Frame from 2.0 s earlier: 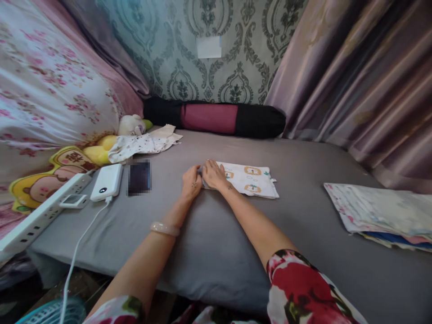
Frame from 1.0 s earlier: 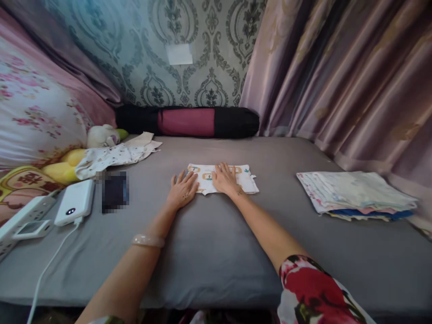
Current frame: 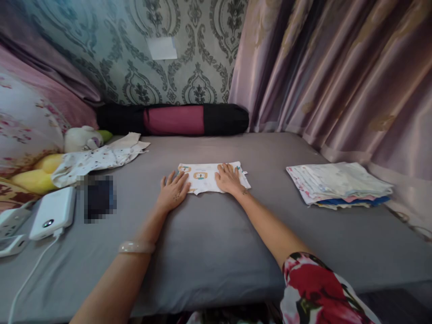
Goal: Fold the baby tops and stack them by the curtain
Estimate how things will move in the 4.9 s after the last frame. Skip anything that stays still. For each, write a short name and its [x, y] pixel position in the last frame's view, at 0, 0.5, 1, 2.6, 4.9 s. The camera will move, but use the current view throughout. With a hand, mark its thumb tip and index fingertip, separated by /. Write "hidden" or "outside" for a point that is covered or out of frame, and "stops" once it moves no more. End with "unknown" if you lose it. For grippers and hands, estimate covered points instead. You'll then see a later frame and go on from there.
white baby top with orange prints: [213, 177] [213, 177] [213, 177] [231, 169] [342, 177]
right hand: [217, 173]/[218, 166] [221, 172]/[221, 166] [228, 171]/[230, 165] [256, 165]/[258, 167] [372, 176]/[373, 173]

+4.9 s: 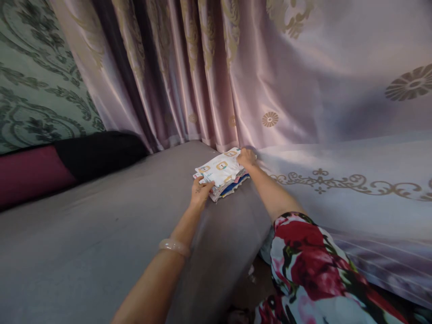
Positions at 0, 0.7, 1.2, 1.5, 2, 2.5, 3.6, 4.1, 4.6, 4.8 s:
left hand: [216, 181]/[206, 177] [156, 208]/[154, 203] [94, 238]/[99, 233] [94, 237]/[100, 232] [95, 236]/[102, 229] [93, 237]/[103, 228] unknown
right hand: [240, 156]/[241, 154] [238, 156]/[238, 156] [214, 163]/[214, 161] [214, 164]/[215, 162] [198, 166]/[197, 165] [116, 225]/[116, 223] [109, 232]/[108, 225] stops

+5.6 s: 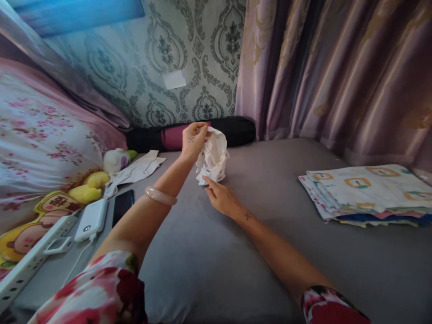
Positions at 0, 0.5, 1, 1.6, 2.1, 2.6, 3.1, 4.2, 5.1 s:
white speckled baby top with hippo print: [213, 157] [222, 152] [211, 160] [215, 162] [226, 177] [224, 179] [212, 179] [215, 170] [211, 159]
left hand: [208, 126]/[208, 126] [211, 126]/[211, 112] [203, 126]/[202, 120] [195, 132]/[194, 132] [198, 160]/[198, 163] [204, 165]/[203, 165] [187, 159]/[188, 160] unknown
right hand: [208, 189]/[203, 177] [233, 174]/[233, 165] [233, 168]/[231, 159] [238, 159]/[238, 160] [248, 159]/[244, 159] [243, 160]/[243, 161] [242, 157]/[242, 161] [243, 126]/[248, 132] [238, 131]/[242, 135]

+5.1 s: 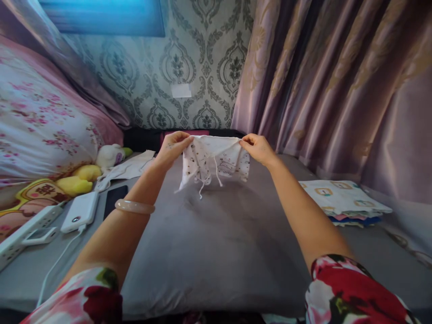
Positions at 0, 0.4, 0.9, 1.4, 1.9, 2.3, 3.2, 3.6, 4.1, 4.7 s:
white speckled baby top with hippo print: [215, 159] [214, 173] [212, 193] [216, 205] [216, 205] [214, 196] [214, 192] stops
left hand: [194, 139]/[191, 141] [192, 145]/[190, 146] [187, 153]/[186, 155] [199, 178]/[200, 179] [204, 179]/[201, 180] [204, 171]/[200, 173] [223, 185]/[223, 182] [222, 191]/[222, 186] stops
right hand: [237, 140]/[240, 144] [238, 147]/[238, 150] [236, 153]/[236, 156] [228, 178]/[228, 179] [225, 180]/[225, 180] [224, 173]/[224, 174] unknown

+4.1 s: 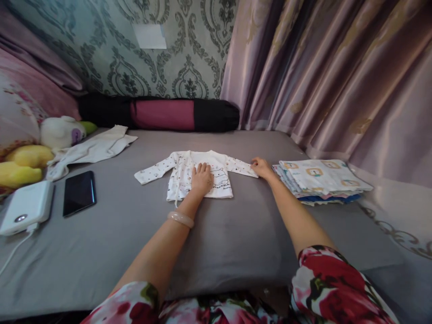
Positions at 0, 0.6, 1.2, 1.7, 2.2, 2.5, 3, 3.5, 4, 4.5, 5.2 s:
left hand: [210, 174]/[211, 166] [209, 174]/[210, 167] [208, 174]/[210, 167] [166, 163]/[170, 161] [140, 173]/[136, 175] [144, 176]/[141, 177] [133, 160]/[133, 162] [132, 163]/[130, 161] [162, 163]/[164, 162] [194, 198]/[188, 190] [184, 177]/[185, 181]
right hand: [253, 165]/[251, 160] [235, 158]/[230, 156] [205, 156]/[208, 152] [183, 160]/[184, 155] [181, 160]/[183, 154] [187, 162]/[186, 156] [190, 176]/[189, 170] [190, 177]/[189, 170] [192, 176]/[189, 170] [197, 195]/[197, 188] [204, 176]/[202, 175]

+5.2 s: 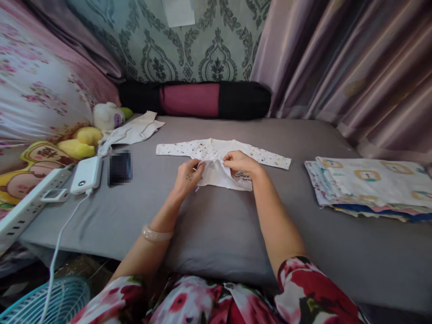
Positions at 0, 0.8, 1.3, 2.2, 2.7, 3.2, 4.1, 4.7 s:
left hand: [204, 164]/[205, 169] [211, 179]/[209, 184] [195, 176]/[191, 175] [192, 175]/[188, 170] [189, 174]/[191, 165] [191, 179]/[198, 164] [203, 175]/[201, 164] [204, 176]/[204, 166]
right hand: [224, 166]/[222, 165] [214, 175]/[212, 176] [251, 177]/[254, 185] [242, 171]/[251, 181] [214, 151]/[216, 151] unknown

